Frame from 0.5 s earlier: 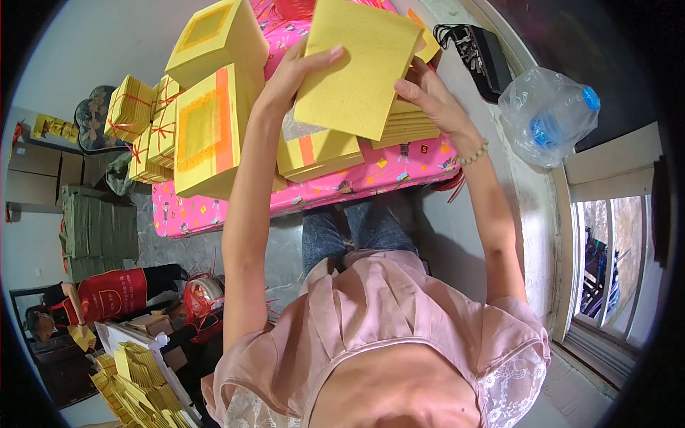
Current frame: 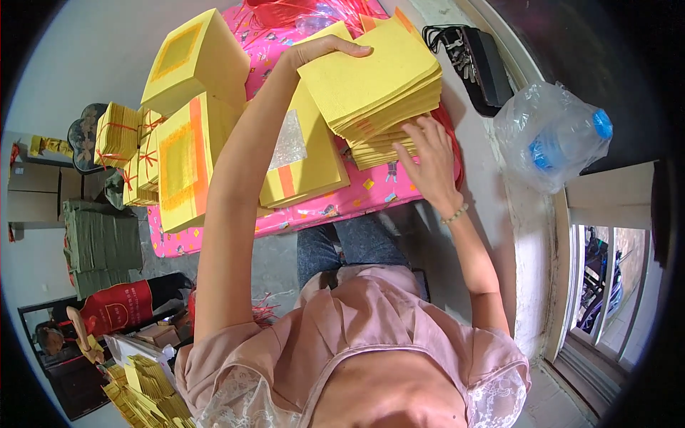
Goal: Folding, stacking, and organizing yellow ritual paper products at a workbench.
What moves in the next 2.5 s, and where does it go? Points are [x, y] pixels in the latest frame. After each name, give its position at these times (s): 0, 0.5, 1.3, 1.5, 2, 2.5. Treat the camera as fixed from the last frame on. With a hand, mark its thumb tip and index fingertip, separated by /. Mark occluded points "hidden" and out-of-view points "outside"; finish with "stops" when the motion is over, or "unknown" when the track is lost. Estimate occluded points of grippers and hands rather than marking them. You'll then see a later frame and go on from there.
stack of folded yellow paper: [370, 75] [378, 98] [383, 105] stops
left hand: [370, 52]/[376, 61] [381, 76]/[383, 89] [390, 84]/[385, 91] [391, 84]/[385, 95] [391, 91]/[380, 97] [390, 90]/[381, 101]
right hand: [399, 145]/[406, 126] [392, 160]/[394, 142] [399, 164]/[394, 146] [401, 164]/[395, 147] [405, 171]/[412, 159] [367, 163]/[372, 163]

